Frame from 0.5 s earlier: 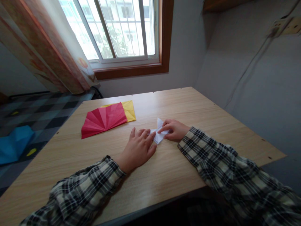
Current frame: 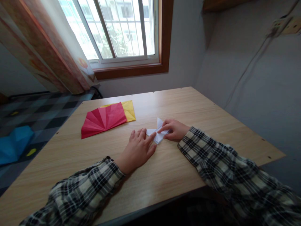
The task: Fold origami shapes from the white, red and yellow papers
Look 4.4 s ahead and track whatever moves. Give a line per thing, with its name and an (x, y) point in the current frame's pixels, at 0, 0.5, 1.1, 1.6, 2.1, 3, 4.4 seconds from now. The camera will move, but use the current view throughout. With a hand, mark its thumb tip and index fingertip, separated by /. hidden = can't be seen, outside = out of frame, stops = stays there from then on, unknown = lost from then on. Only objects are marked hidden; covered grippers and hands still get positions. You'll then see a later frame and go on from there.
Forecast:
right hand: (163, 137)/(157, 133) (162, 136)/(159, 134) (165, 130)/(159, 130) (163, 130)/(160, 131) (164, 127)/(166, 132) (168, 122)/(170, 127) (165, 126)/(163, 121)

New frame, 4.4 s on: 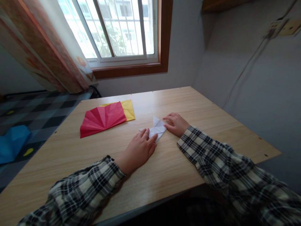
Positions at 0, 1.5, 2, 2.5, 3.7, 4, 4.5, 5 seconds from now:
right hand: (164, 125)/(163, 120) (165, 128)/(158, 123) (165, 127)/(159, 128) (168, 127)/(159, 129) (168, 127)/(160, 131) (166, 128)/(158, 129) (161, 130)/(155, 130) (160, 131)/(155, 130)

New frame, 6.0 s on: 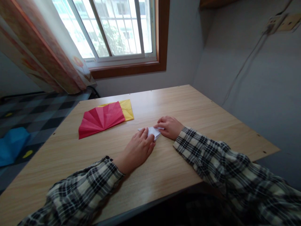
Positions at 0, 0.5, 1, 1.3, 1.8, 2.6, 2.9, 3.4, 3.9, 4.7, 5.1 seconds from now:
left hand: (155, 143)/(153, 141) (155, 143)/(153, 140) (155, 143)/(153, 141) (154, 143)/(158, 132) (155, 143)/(157, 135) stops
right hand: (159, 130)/(154, 128) (159, 130)/(154, 128) (159, 130)/(154, 128) (158, 130)/(154, 128) (158, 132)/(154, 127) (165, 126)/(158, 128) (166, 126)/(160, 128) (168, 125)/(163, 128) (169, 125)/(164, 128) stops

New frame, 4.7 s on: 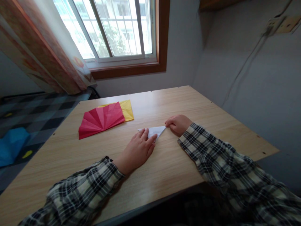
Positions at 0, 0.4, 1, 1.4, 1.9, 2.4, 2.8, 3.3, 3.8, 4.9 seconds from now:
white origami paper: (155, 131) (155, 131) (154, 132) (154, 132) (155, 131) (154, 125) (150, 117) (147, 118) (150, 121) (151, 124)
left hand: (154, 144)/(156, 136) (154, 144)/(156, 136) (155, 145)/(158, 136) (155, 145)/(158, 138) (155, 145)/(158, 138) (154, 143)/(157, 135) (147, 128)/(142, 117) (152, 123)/(151, 119) (153, 125)/(154, 121) (152, 124)/(155, 118)
right hand: (170, 125)/(165, 128) (169, 124)/(166, 127) (160, 132)/(162, 128) (161, 133)/(163, 130) (161, 131)/(158, 125) (161, 123)/(161, 123) (159, 123)/(161, 123) (154, 130)/(156, 130) (149, 132)/(156, 132) (151, 129)/(156, 132)

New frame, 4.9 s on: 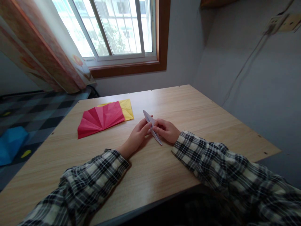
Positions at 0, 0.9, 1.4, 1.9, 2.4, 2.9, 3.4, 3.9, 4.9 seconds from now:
white origami paper: (151, 124) (153, 125) (155, 122) (158, 123) (158, 120) (152, 124) (151, 123) (155, 117) (160, 121)
left hand: (152, 123)/(155, 118) (153, 125)/(153, 117) (157, 130)/(155, 116) (152, 127)/(149, 119) (159, 131)/(156, 125) (151, 130)/(154, 123) (154, 123)/(155, 117) (155, 120)/(157, 118) (160, 130)/(161, 117)
right hand: (151, 128)/(156, 131) (155, 127)/(154, 120) (156, 127)/(154, 120) (156, 125)/(157, 120) (157, 125)/(157, 118) (155, 130)/(153, 120) (157, 128)/(153, 119) (159, 124)/(157, 114) (167, 120)/(161, 117)

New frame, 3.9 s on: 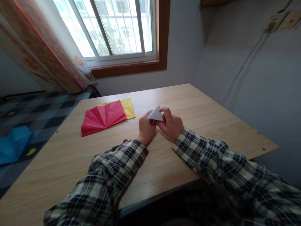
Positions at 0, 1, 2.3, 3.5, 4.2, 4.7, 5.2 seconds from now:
white origami paper: (156, 115) (161, 119) (158, 125) (159, 134) (157, 126) (155, 124) (154, 122)
left hand: (156, 118)/(158, 116) (161, 128)/(162, 116) (158, 120)/(159, 121) (159, 122)/(157, 130) (156, 118)/(156, 125) (154, 116)/(153, 123) (151, 114)/(150, 122)
right hand: (160, 122)/(158, 113) (168, 118)/(162, 115) (161, 117)/(159, 123) (159, 123)/(157, 130) (161, 119)/(158, 125) (160, 120)/(158, 126) (158, 122)/(157, 129)

